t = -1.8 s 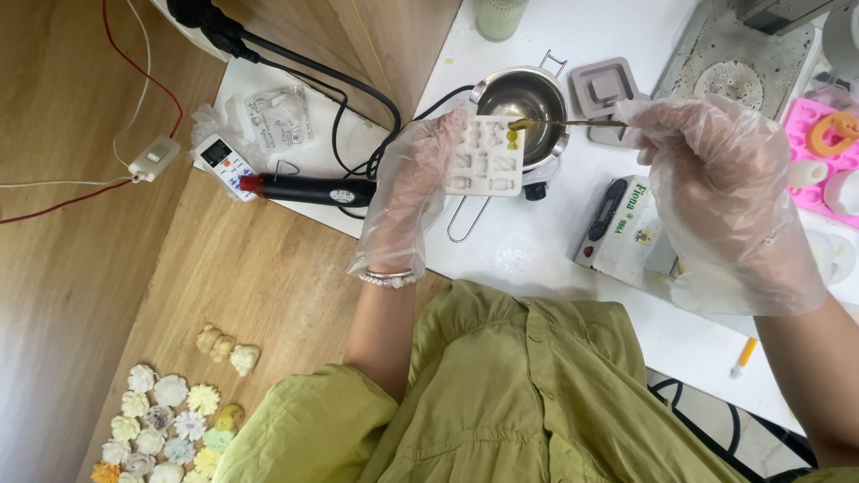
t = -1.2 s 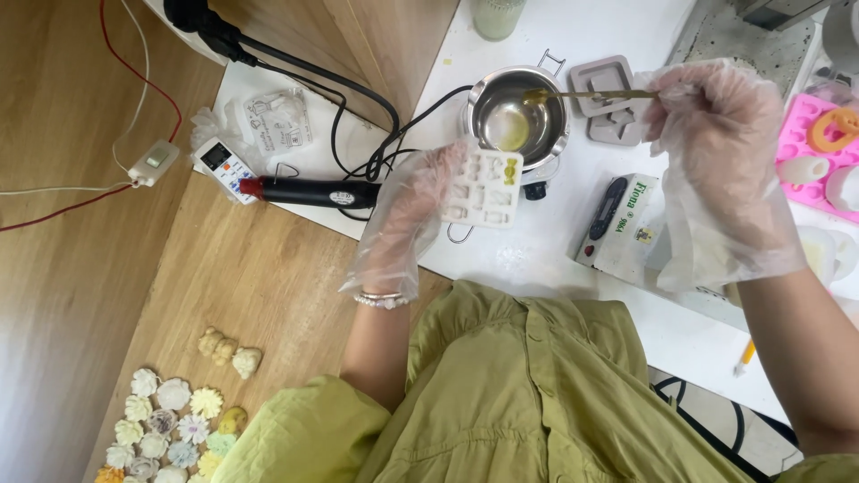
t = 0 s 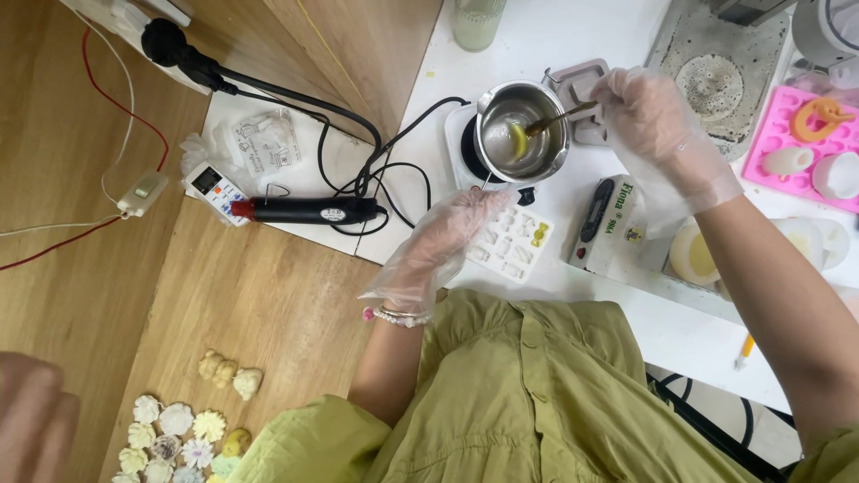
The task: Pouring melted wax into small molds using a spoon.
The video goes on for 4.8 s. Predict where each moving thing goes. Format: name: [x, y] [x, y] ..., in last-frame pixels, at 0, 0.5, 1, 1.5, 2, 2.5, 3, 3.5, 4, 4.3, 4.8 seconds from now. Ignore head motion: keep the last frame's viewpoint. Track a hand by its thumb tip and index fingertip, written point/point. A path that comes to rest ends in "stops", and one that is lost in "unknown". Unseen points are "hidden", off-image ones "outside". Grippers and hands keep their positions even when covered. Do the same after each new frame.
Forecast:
small white silicone mold: [509, 241] [509, 241] [484, 218] [482, 168] [490, 161] [489, 162] [489, 161] [491, 162] [491, 159] [497, 161] [513, 200]
long gold spoon: [566, 114] [569, 136] [583, 120] [581, 117] [585, 117] [578, 126] [581, 134] [584, 127] [589, 127] [632, 120] [658, 166]
left hand: [500, 198]/[511, 207] [491, 192]/[506, 202] [470, 178]/[476, 189] [456, 128]/[473, 150] [461, 113]/[469, 136] [458, 112]/[477, 129] [463, 119]/[465, 142] [462, 113]/[475, 137] [462, 114]/[474, 135] [456, 113]/[473, 121] [481, 179]/[487, 155]
right hand: [611, 94]/[604, 113] [617, 109]/[603, 121] [637, 98]/[625, 107] [647, 84]/[630, 95] [675, 97]/[640, 102] [674, 120]/[636, 118] [660, 133]/[626, 129] [671, 134]/[633, 122] [684, 127]/[653, 133] [739, 115]/[720, 124] [759, 173]/[741, 189]

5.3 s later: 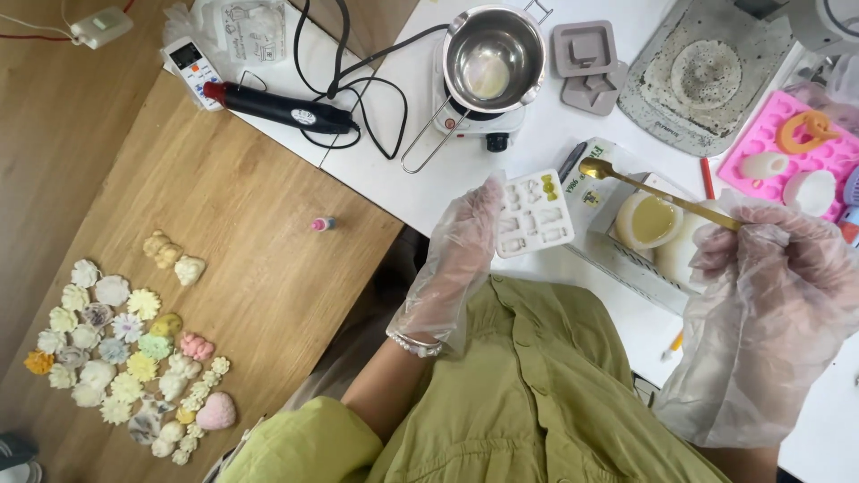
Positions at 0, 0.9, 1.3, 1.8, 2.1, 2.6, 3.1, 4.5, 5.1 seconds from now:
small white silicone mold: [532, 213] [492, 197] [496, 202] [501, 205] [498, 204] [491, 201] [512, 208] stops
long gold spoon: [667, 199] [694, 234] [696, 246] [696, 258] [692, 256] [679, 244] [598, 115] [562, 127] [569, 240]
steel melting pot with wire handle: [494, 59] [494, 59] [494, 59] [494, 59] [494, 59] [494, 59] [494, 59] [537, 85] [528, 92]
left hand: [488, 186]/[504, 192] [475, 181]/[473, 193] [484, 187]/[490, 182] [492, 185]/[501, 187] [488, 185]/[495, 186] [486, 184]/[482, 176] [423, 156]/[421, 163] [505, 158]/[490, 171] [503, 164]/[495, 185]
right hand: [758, 229]/[746, 226] [775, 278]/[765, 275] [782, 299]/[771, 297] [782, 310]/[773, 303] [781, 316]/[770, 306] [764, 289]/[754, 282] [654, 139]/[635, 129] [598, 151]/[587, 144] [601, 274]/[584, 267]

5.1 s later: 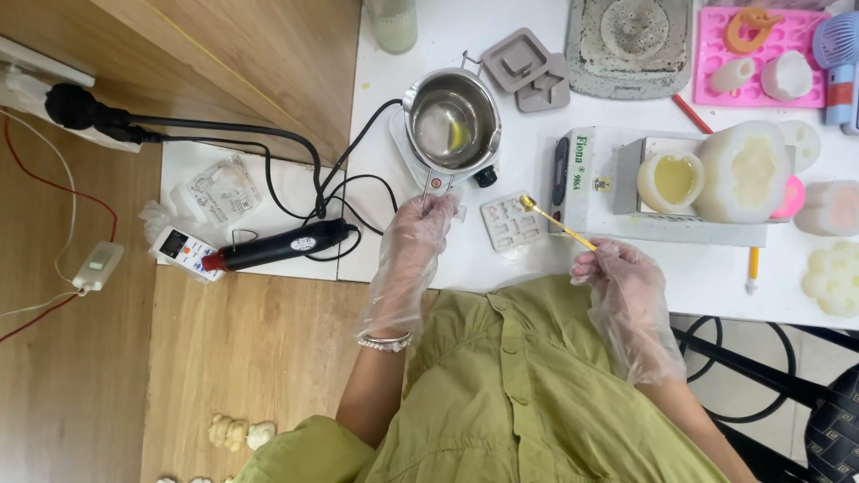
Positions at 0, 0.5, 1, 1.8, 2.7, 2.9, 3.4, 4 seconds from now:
long gold spoon: [561, 225] [554, 233] [548, 234] [543, 232] [498, 143] [498, 141] [501, 145] [497, 154]
steel melting pot with wire handle: [451, 122] [455, 124] [454, 121] [452, 120] [459, 124] [455, 124] [458, 124] [468, 120]
right hand: [606, 242]/[589, 243] [591, 254]/[577, 251] [577, 258]/[562, 250] [571, 259]/[557, 253] [526, 162]/[511, 156] [521, 154]/[511, 148] [535, 152]/[521, 150] [538, 158]/[524, 159]

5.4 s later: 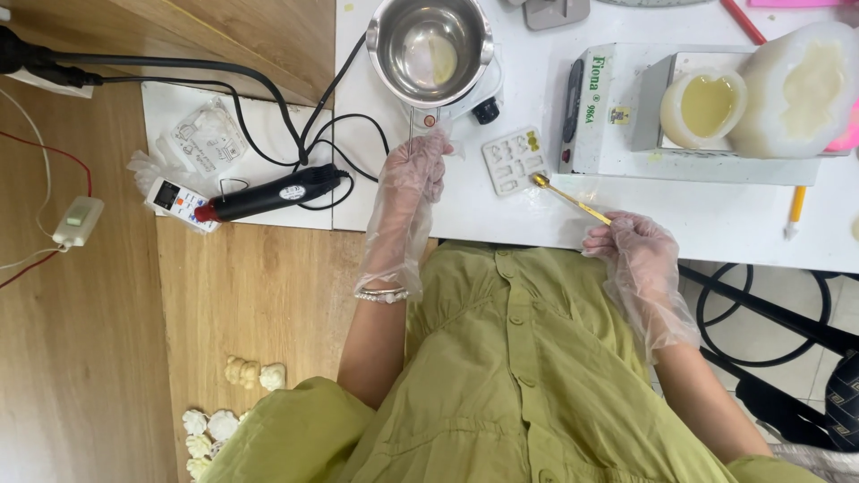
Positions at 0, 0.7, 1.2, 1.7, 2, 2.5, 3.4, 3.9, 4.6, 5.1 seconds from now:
long gold spoon: [576, 203] [553, 197] [543, 180] [509, 46] [501, 77] [517, 92] [549, 197] [551, 194] [507, 56] [496, 92]
steel melting pot with wire handle: [431, 47] [435, 53] [432, 55] [453, 52] [459, 52] [450, 56] [437, 50] [434, 48] [456, 48] [460, 51]
left hand: [439, 132]/[445, 154] [440, 134]/[447, 153] [438, 136]/[445, 156] [457, 141]/[457, 165] [459, 141]/[458, 162] [457, 143]/[459, 166] [441, 137]/[450, 158] [441, 135]/[446, 157] [455, 141]/[454, 166] [455, 141]/[448, 168]
right hand: [617, 220]/[604, 216] [597, 209]/[583, 205] [603, 208]/[583, 201] [553, 41]/[534, 49] [551, 61]/[535, 74] [579, 94]/[563, 96] [596, 203]/[582, 202] [605, 211]/[587, 202] [551, 62]/[532, 61] [546, 81]/[532, 93]

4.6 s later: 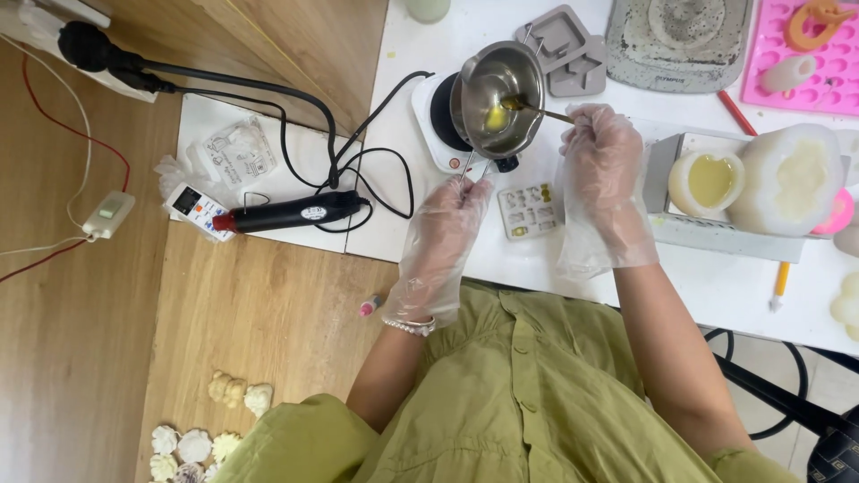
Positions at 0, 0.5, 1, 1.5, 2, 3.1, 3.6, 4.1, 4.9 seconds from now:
long gold spoon: [546, 113] [529, 142] [566, 181] [565, 243] [558, 248] [535, 128] [536, 135] [572, 230] [558, 250]
steel melting pot with wire handle: [502, 99] [506, 103] [479, 100] [477, 103] [476, 102] [498, 105] [498, 101] [477, 101] [478, 107]
left hand: [489, 182]/[484, 205] [490, 182]/[478, 205] [477, 182]/[477, 203] [472, 180]/[476, 200] [472, 182]/[474, 202] [487, 186]/[481, 214] [484, 185]/[479, 209] [469, 180]/[478, 197] [472, 181]/[476, 200]
right hand: [586, 123]/[569, 120] [577, 139]/[562, 147] [622, 194]/[609, 194] [613, 251]/[599, 251] [605, 270]/[590, 259] [586, 119]/[569, 129] [585, 138]/[570, 145] [626, 241]/[611, 241] [602, 266]/[589, 259]

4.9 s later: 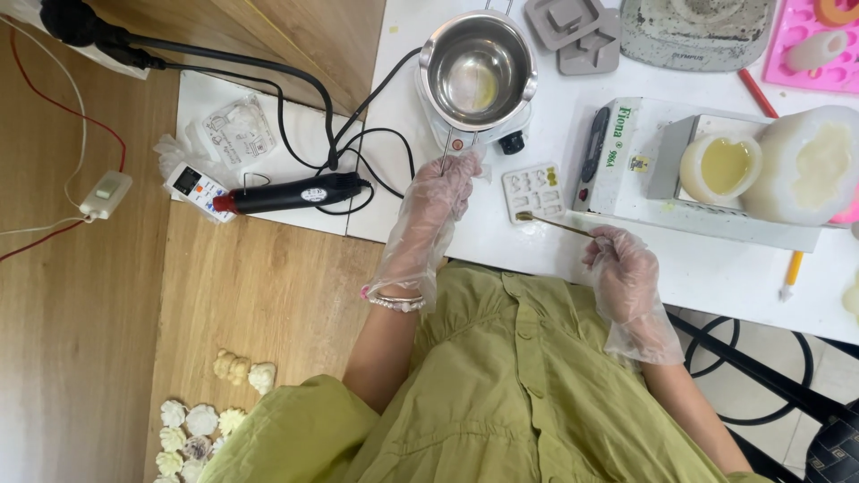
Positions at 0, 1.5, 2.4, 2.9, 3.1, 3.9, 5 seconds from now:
long gold spoon: [560, 225] [529, 104] [561, 224] [556, 223] [555, 219] [540, 64] [543, 123]
steel melting pot with wire handle: [478, 72] [496, 65] [468, 70] [468, 69] [468, 66] [484, 65] [470, 70]
right hand: [605, 241]/[591, 234] [580, 97]/[570, 107] [610, 229]/[596, 231] [601, 235]/[590, 233] [602, 237]/[590, 232] [592, 64]/[572, 72] [603, 123]/[589, 130]

